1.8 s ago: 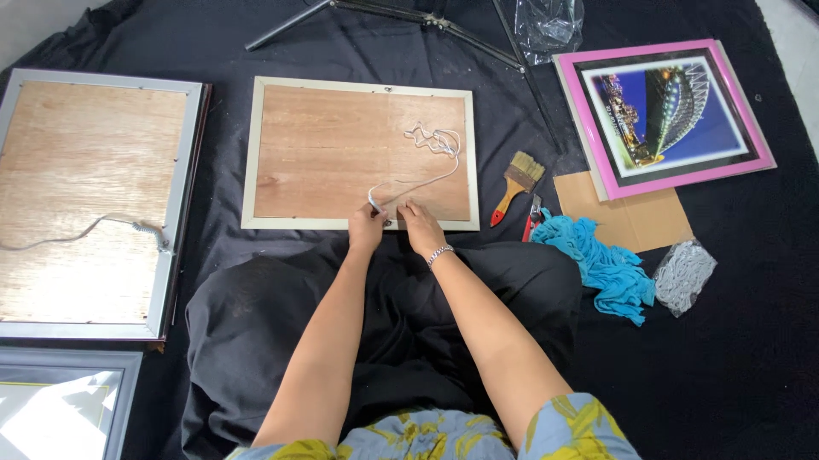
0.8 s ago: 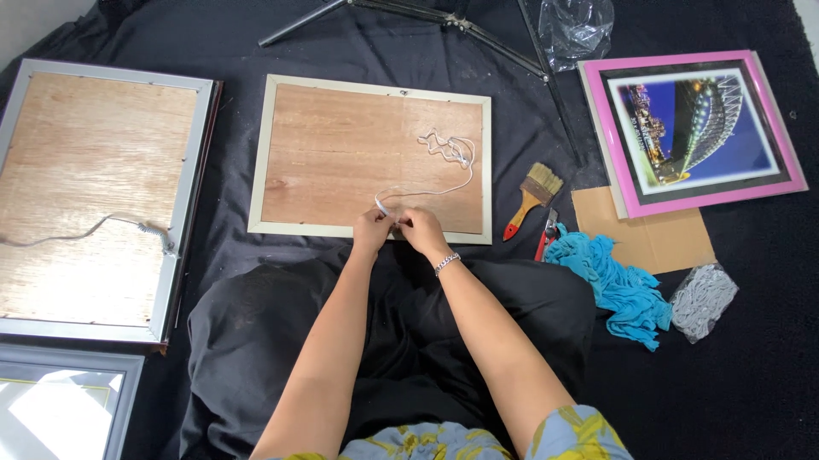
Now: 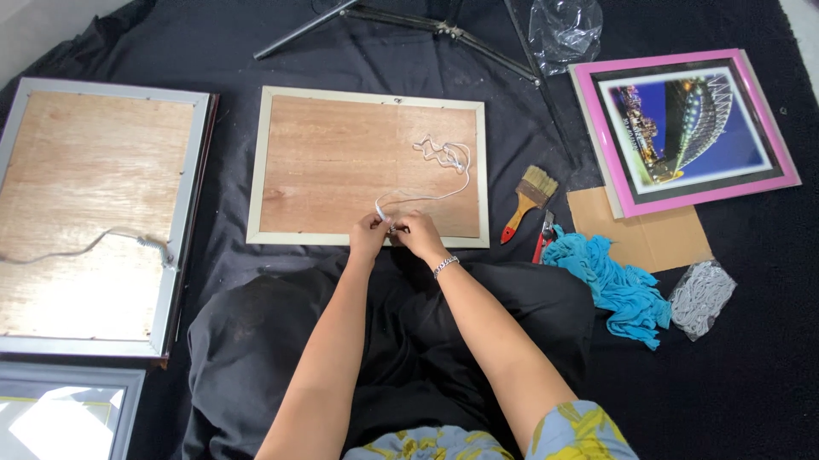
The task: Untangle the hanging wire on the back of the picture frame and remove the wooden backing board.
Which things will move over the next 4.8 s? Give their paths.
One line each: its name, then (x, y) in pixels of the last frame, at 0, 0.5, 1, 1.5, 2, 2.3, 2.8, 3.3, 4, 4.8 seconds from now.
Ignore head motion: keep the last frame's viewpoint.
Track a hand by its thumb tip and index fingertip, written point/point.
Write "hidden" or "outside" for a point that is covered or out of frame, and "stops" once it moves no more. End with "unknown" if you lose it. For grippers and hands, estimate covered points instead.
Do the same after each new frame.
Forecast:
right hand: (395, 230)/(394, 225) (396, 225)/(401, 233) (389, 247)/(395, 249) (391, 233)/(391, 228) (394, 235)/(398, 221) (399, 231)/(399, 227) (391, 228)/(398, 234) (397, 235)/(395, 227) (394, 230)/(402, 235) (400, 228)/(403, 219)

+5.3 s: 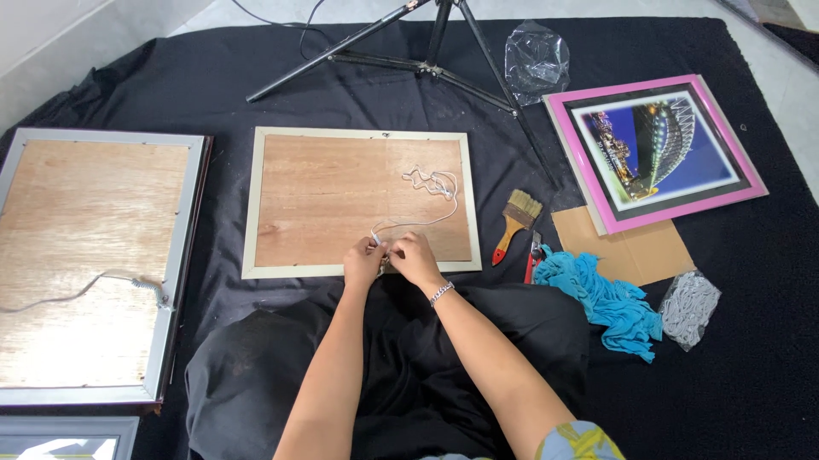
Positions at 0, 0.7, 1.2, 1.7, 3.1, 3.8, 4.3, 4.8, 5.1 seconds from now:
right hand: (388, 256)/(392, 254) (385, 258)/(388, 251) (388, 252)/(393, 253) (377, 262)/(383, 249) (388, 252)/(390, 252) (376, 256)/(384, 268) (383, 258)/(384, 254) (389, 247)/(390, 251) (392, 237)/(395, 243)

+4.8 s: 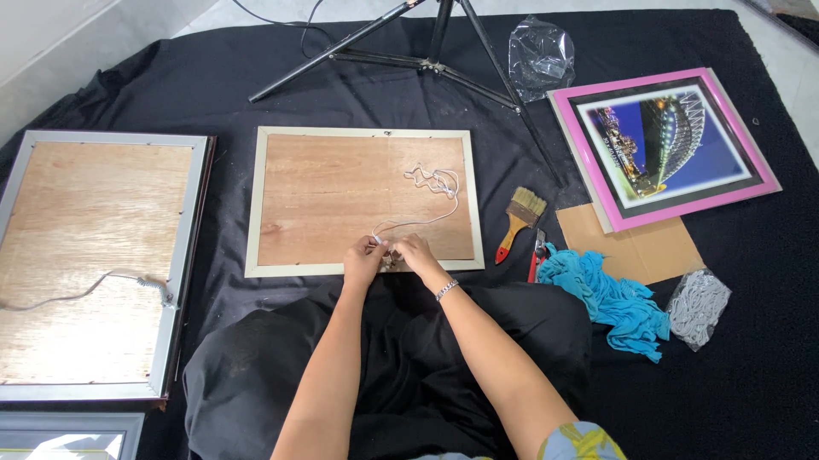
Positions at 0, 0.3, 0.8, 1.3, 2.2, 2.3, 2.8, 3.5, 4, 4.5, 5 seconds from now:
right hand: (392, 244)/(393, 249) (395, 234)/(398, 240) (386, 246)/(383, 246) (386, 248)/(390, 245) (417, 219)/(415, 232) (409, 222)/(407, 232) (382, 257)/(382, 247) (389, 244)/(394, 252) (393, 243)/(394, 247) (391, 249)/(391, 241) (389, 250)/(388, 247)

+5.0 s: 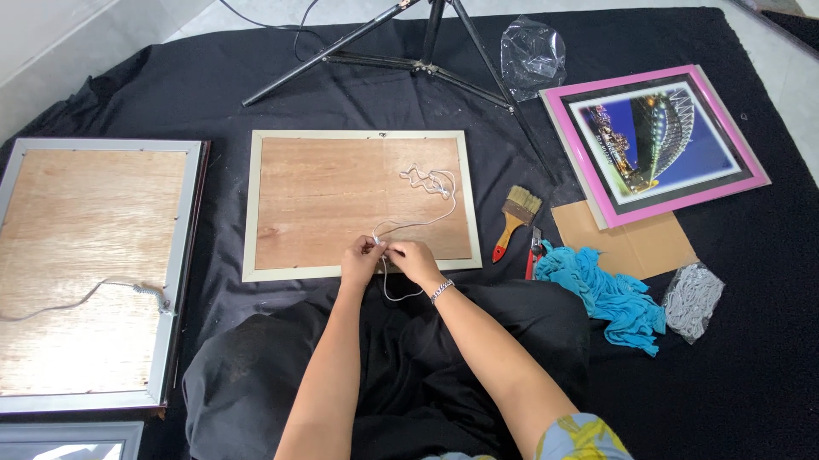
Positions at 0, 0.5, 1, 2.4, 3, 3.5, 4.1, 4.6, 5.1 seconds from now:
right hand: (384, 251)/(384, 247) (382, 257)/(381, 252) (382, 255)/(380, 246) (411, 221)/(414, 236) (383, 255)/(383, 245) (383, 253)/(384, 249) (389, 250)/(394, 249) (379, 250)/(383, 251) (411, 218)/(412, 232)

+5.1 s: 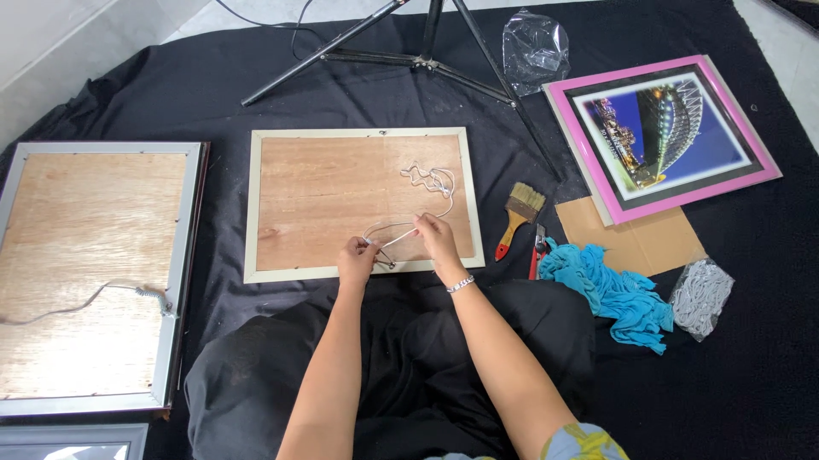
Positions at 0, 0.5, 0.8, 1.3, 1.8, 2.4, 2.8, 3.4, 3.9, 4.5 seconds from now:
right hand: (413, 215)/(415, 230) (386, 254)/(386, 248) (383, 253)/(381, 242) (383, 259)/(390, 241) (390, 244)/(394, 245) (391, 236)/(395, 248) (386, 254)/(390, 242) (389, 244)/(394, 245) (388, 245)/(390, 244) (387, 255)/(388, 254)

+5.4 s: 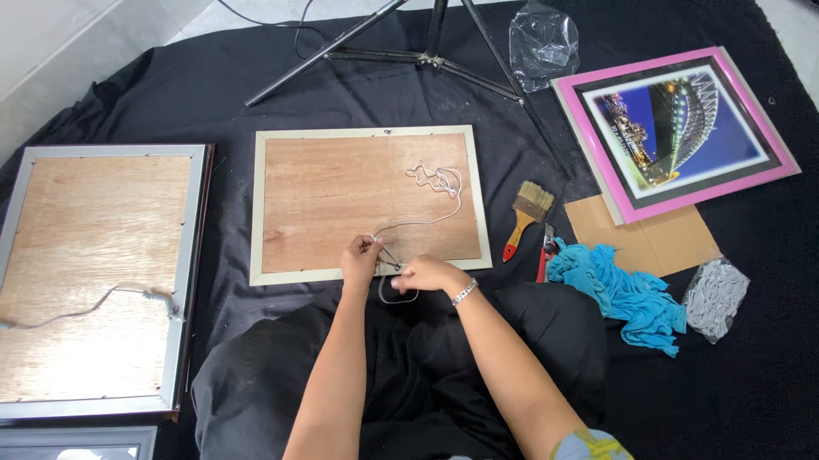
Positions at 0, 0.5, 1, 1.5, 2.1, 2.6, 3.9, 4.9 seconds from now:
right hand: (392, 282)/(399, 290) (388, 255)/(388, 252) (388, 249)/(388, 243) (389, 249)/(390, 242) (390, 250)/(396, 244) (391, 246)/(394, 243) (390, 251)/(399, 252) (389, 244)/(394, 248)

